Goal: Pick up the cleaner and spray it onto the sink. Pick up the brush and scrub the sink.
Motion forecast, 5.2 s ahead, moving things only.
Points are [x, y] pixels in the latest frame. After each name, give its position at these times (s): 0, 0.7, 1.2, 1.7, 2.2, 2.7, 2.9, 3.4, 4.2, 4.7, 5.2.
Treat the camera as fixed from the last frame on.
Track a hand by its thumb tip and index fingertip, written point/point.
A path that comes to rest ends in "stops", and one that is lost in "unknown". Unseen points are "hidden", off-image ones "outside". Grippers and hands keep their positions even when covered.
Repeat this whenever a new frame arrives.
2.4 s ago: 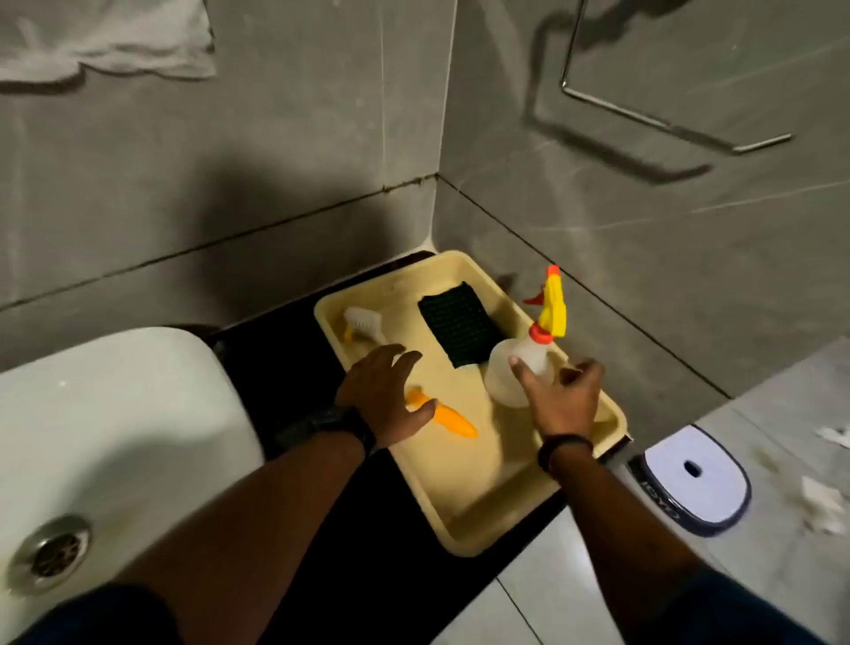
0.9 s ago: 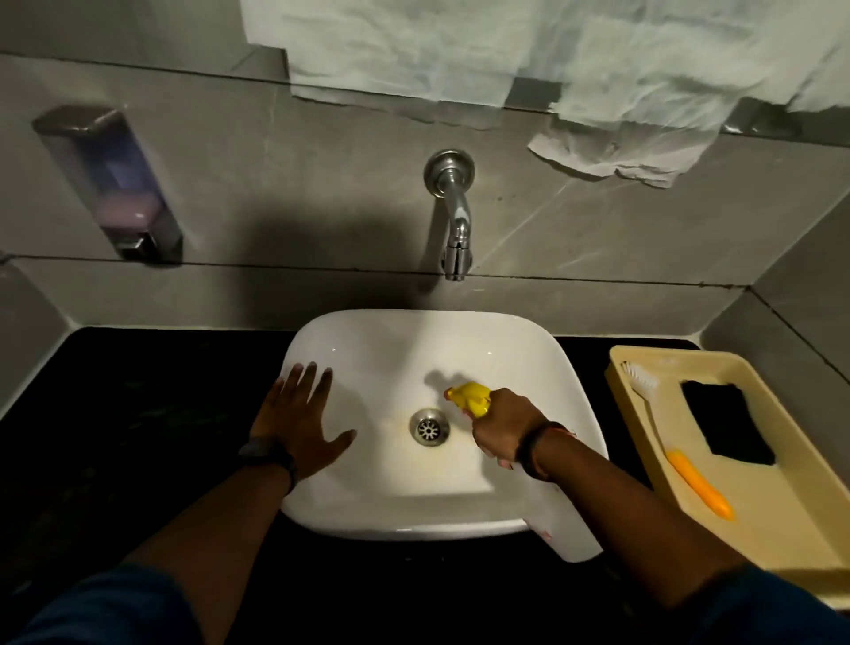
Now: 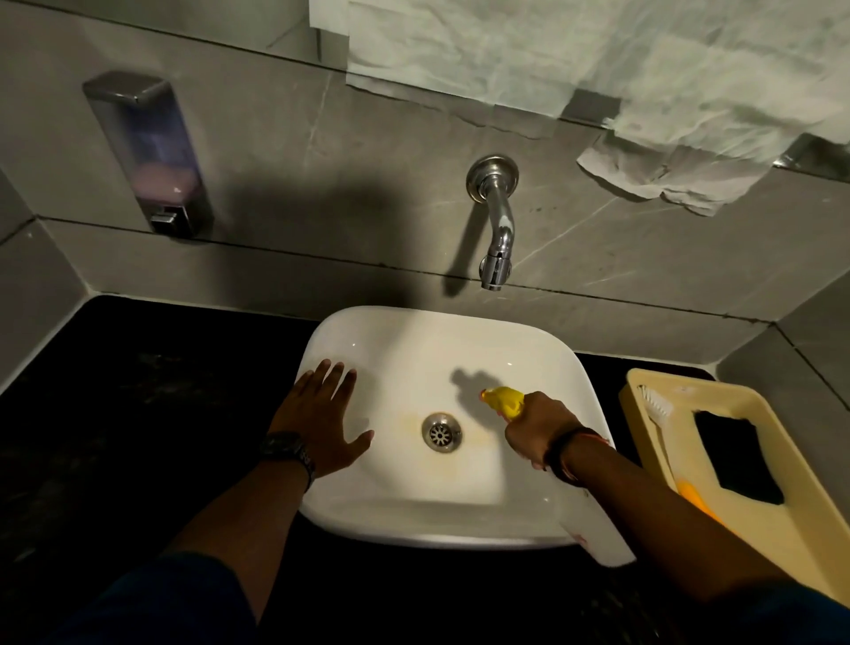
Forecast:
spray bottle with yellow and red trigger: [564, 492] [632, 466] [807, 521] [812, 529] [823, 523] stops
white scrub brush with orange handle: [675, 472] [675, 472] [675, 472] [675, 472] [684, 473] [582, 388] [479, 412] [528, 412] [537, 423] [467, 412] [499, 497]
left hand: [371, 425]/[351, 363] [411, 423]/[388, 371] [723, 485]/[712, 441] [694, 507]/[700, 453] [705, 494]/[697, 431] [423, 403]/[387, 340] [341, 416]/[281, 358] [357, 418]/[324, 359] [354, 413]/[332, 358] stops
right hand: [517, 433]/[508, 433] [618, 382]/[604, 351] [847, 487]/outside [840, 517]/outside [696, 501]/[704, 496] [604, 394]/[603, 426] [492, 413]/[518, 433] [533, 415]/[569, 438] [545, 429]/[583, 440] [458, 427]/[482, 437] [523, 484]/[573, 515]

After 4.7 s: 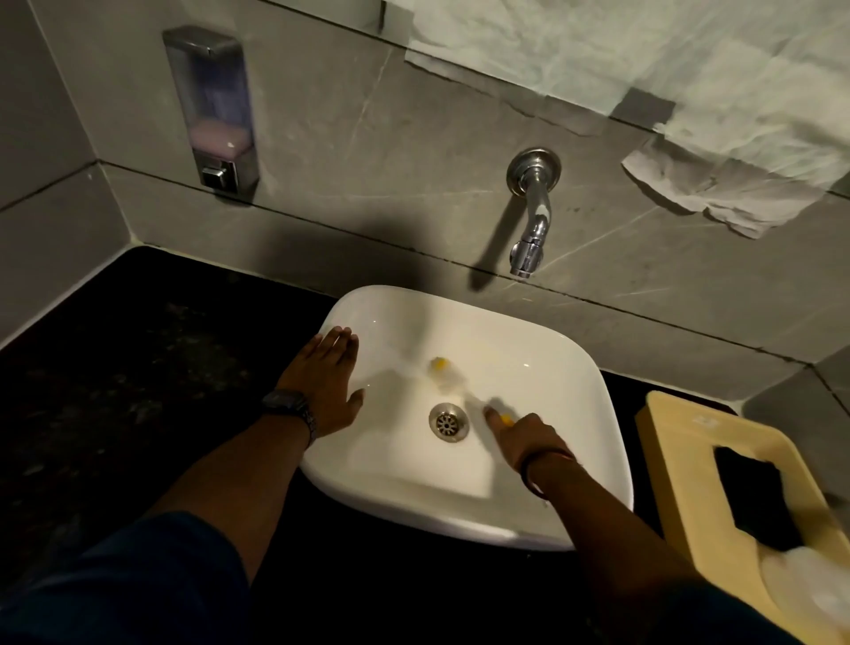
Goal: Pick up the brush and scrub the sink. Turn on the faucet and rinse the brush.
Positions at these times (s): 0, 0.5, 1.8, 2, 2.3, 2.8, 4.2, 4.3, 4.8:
white scrub brush with orange handle: [478, 403] [501, 490] [486, 380] [524, 362] [575, 359] [598, 347] [604, 329] [614, 335] [655, 359]
left hand: [365, 384]/[354, 328] [365, 383]/[354, 329] [407, 329]/[404, 328] [494, 241]/[505, 257] [514, 240]/[540, 254] [547, 235]/[540, 238] [550, 254]/[525, 255] [552, 252]/[522, 247] [542, 252]/[549, 188]
right hand: [468, 414]/[490, 430] [528, 478]/[577, 519] [505, 382]/[530, 422] [547, 365]/[590, 414] [591, 360]/[637, 411] [615, 344]/[656, 400] [626, 330]/[669, 384] [634, 332]/[680, 388] [675, 376]/[723, 416]

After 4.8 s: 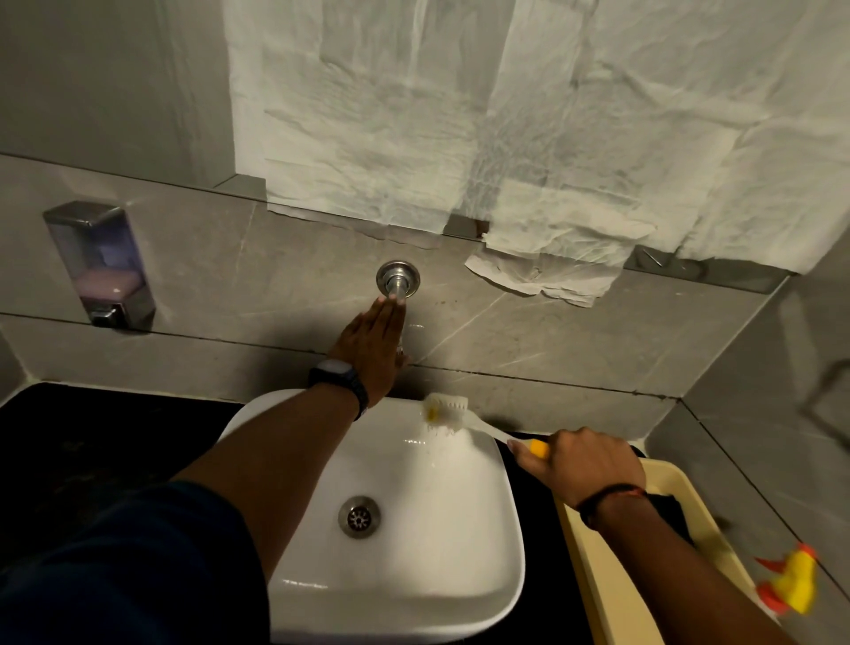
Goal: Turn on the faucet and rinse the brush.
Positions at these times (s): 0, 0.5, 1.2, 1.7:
white scrub brush with orange handle: [498, 434] [489, 446] [470, 469] [606, 497]
left hand: [403, 349]/[398, 298] [403, 347]/[397, 296] [402, 348]/[397, 297] [512, 446]/[507, 393]
right hand: [509, 448]/[564, 474] [498, 452]/[552, 480] [481, 473]/[535, 484] [615, 519]/[630, 533]

